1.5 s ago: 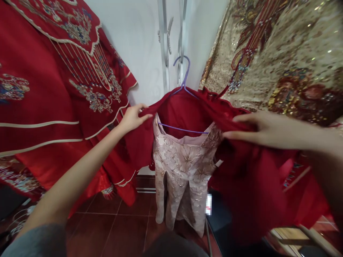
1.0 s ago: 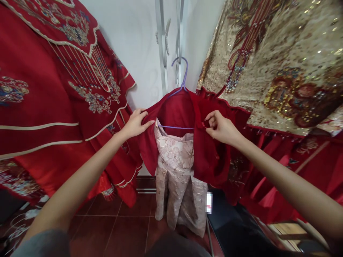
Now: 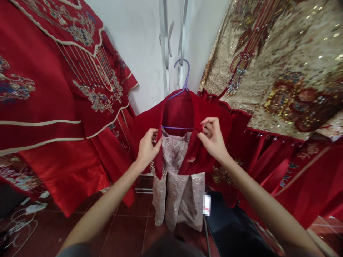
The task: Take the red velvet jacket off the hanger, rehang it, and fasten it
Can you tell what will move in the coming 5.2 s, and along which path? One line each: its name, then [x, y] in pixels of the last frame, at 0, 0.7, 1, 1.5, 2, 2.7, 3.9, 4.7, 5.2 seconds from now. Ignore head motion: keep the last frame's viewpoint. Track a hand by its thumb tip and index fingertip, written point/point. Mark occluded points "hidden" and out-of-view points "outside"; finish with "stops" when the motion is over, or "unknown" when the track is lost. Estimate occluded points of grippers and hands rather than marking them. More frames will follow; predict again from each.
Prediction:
red velvet jacket: [182, 131] [183, 136] [182, 138] [182, 136] stops
left hand: [163, 136]/[159, 133] [177, 133]/[170, 129] [179, 133]/[173, 130] [177, 133]/[177, 130] [179, 132]/[179, 132] [177, 130]/[179, 131] [165, 152]/[164, 150] [162, 147]/[157, 142] [161, 147]/[157, 142]
right hand: [197, 133]/[203, 124] [182, 132]/[185, 126] [184, 132]/[187, 126] [180, 130]/[183, 128] [180, 131]/[183, 127] [179, 151]/[188, 132] [164, 157]/[171, 153] [165, 144]/[167, 142] [164, 143]/[165, 141]

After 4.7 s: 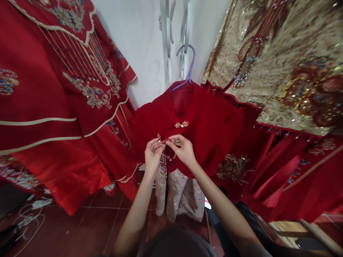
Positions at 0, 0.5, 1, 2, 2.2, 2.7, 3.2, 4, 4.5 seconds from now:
left hand: [165, 145]/[159, 140] [163, 144]/[159, 140] [164, 142]/[161, 138] [171, 164]/[169, 160] [170, 163]/[168, 159] [172, 161]/[170, 158] [172, 161]/[170, 159] [167, 161]/[167, 158] [172, 161]/[170, 160]
right hand: [168, 142]/[169, 140] [166, 141]/[167, 139] [166, 139]/[167, 138] [177, 156]/[178, 156] [174, 158]/[177, 157] [177, 158]/[176, 155] [175, 158]/[174, 156] [180, 159]/[180, 154] [176, 160]/[176, 158]

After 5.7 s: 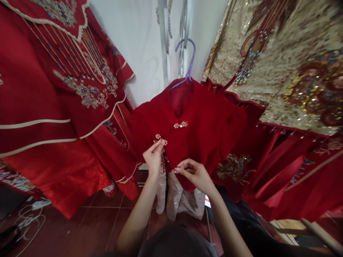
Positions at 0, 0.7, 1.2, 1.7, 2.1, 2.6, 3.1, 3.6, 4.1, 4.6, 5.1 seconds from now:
red velvet jacket: [185, 131] [186, 129] [187, 129] [188, 129] [188, 129] [186, 123] [187, 112] [184, 111] [168, 115] [137, 130] [125, 144]
pink brocade sleeveless dress: [179, 196] [179, 196] [179, 196] [179, 196] [179, 196] [179, 196] [179, 196] [179, 196] [179, 196] [186, 172] [187, 173]
left hand: [164, 141]/[161, 139] [183, 128]/[182, 122] [184, 126]/[184, 124] [184, 128]/[184, 128] [180, 120]/[179, 113] [157, 124]/[157, 109] [157, 119]/[153, 109] [141, 114]/[138, 106] [139, 108]/[139, 109] [122, 86]/[122, 90] [129, 98]/[128, 97]
right hand: [178, 169]/[178, 168] [197, 175]/[197, 174] [214, 178]/[214, 177] [216, 171]/[214, 171] [208, 132]/[208, 125] [217, 122]/[215, 103] [231, 118]/[251, 98] [216, 117]/[244, 79] [213, 109]/[220, 109] [222, 107]/[225, 104] [223, 107]/[226, 105]

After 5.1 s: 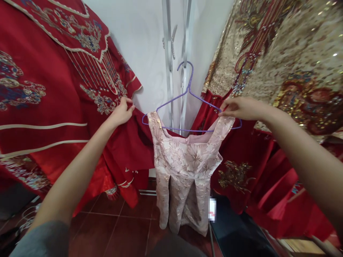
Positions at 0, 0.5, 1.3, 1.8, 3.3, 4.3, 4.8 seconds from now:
red velvet jacket: [131, 146] [141, 157] [135, 172] [146, 182] [148, 177] [140, 173] [138, 163]
pink brocade sleeveless dress: [185, 173] [186, 170] [183, 180] [198, 191] [201, 189] [195, 179] [191, 176]
left hand: [137, 107]/[136, 105] [154, 115]/[154, 114] [145, 133]/[143, 136] [167, 143]/[164, 146] [161, 133]/[160, 137] [138, 129]/[140, 131] [142, 119]/[143, 120]
right hand: [220, 115]/[222, 114] [228, 114]/[226, 115] [249, 145]/[248, 147] [263, 132]/[259, 131] [265, 120]/[264, 118] [227, 110]/[230, 115] [227, 110]/[230, 114]

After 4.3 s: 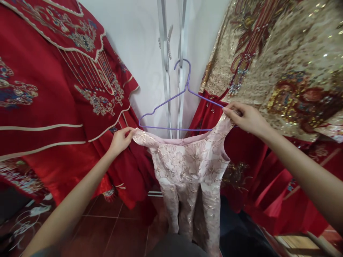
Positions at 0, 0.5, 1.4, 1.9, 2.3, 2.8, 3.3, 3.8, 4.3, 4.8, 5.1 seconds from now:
red velvet jacket: [137, 175] [135, 164] [138, 147] [137, 145] [160, 124] [165, 120] [164, 121] [169, 122] [174, 122] [177, 122] [182, 123]
pink brocade sleeveless dress: [192, 180] [188, 177] [191, 169] [188, 171] [178, 172] stops
left hand: [135, 130]/[136, 132] [138, 120]/[139, 120] [145, 107]/[141, 106] [158, 108]/[156, 109] [169, 98]/[171, 103] [168, 97]/[169, 103] [168, 98]/[171, 102] [167, 97]/[170, 104] [160, 101]/[163, 106] [159, 101]/[161, 107] [161, 102]/[162, 108]
right hand: [223, 110]/[225, 115] [222, 110]/[226, 114] [220, 109]/[221, 113] [219, 110]/[222, 116] [198, 122]/[194, 123] [186, 126]/[185, 129] [184, 126]/[176, 126] [185, 122]/[186, 121] unknown

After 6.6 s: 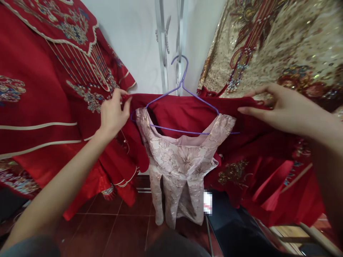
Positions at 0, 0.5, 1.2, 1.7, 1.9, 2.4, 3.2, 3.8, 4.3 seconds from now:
red velvet jacket: [185, 118] [183, 123] [183, 131] stops
left hand: [131, 101]/[128, 95] [156, 114]/[153, 116] [171, 132]/[172, 127] [173, 133]/[170, 131] [178, 131]/[176, 128] [179, 130]/[181, 127] [183, 131]/[183, 129] [184, 129]/[184, 128] [186, 130]/[188, 127]
right hand: [238, 113]/[245, 101] [207, 126]/[209, 123] [192, 140]/[194, 128] [195, 137]/[192, 123] [192, 136]/[186, 124] [185, 126]/[184, 123] [184, 127]/[186, 122] [186, 127]/[189, 119] [188, 126]/[190, 117]

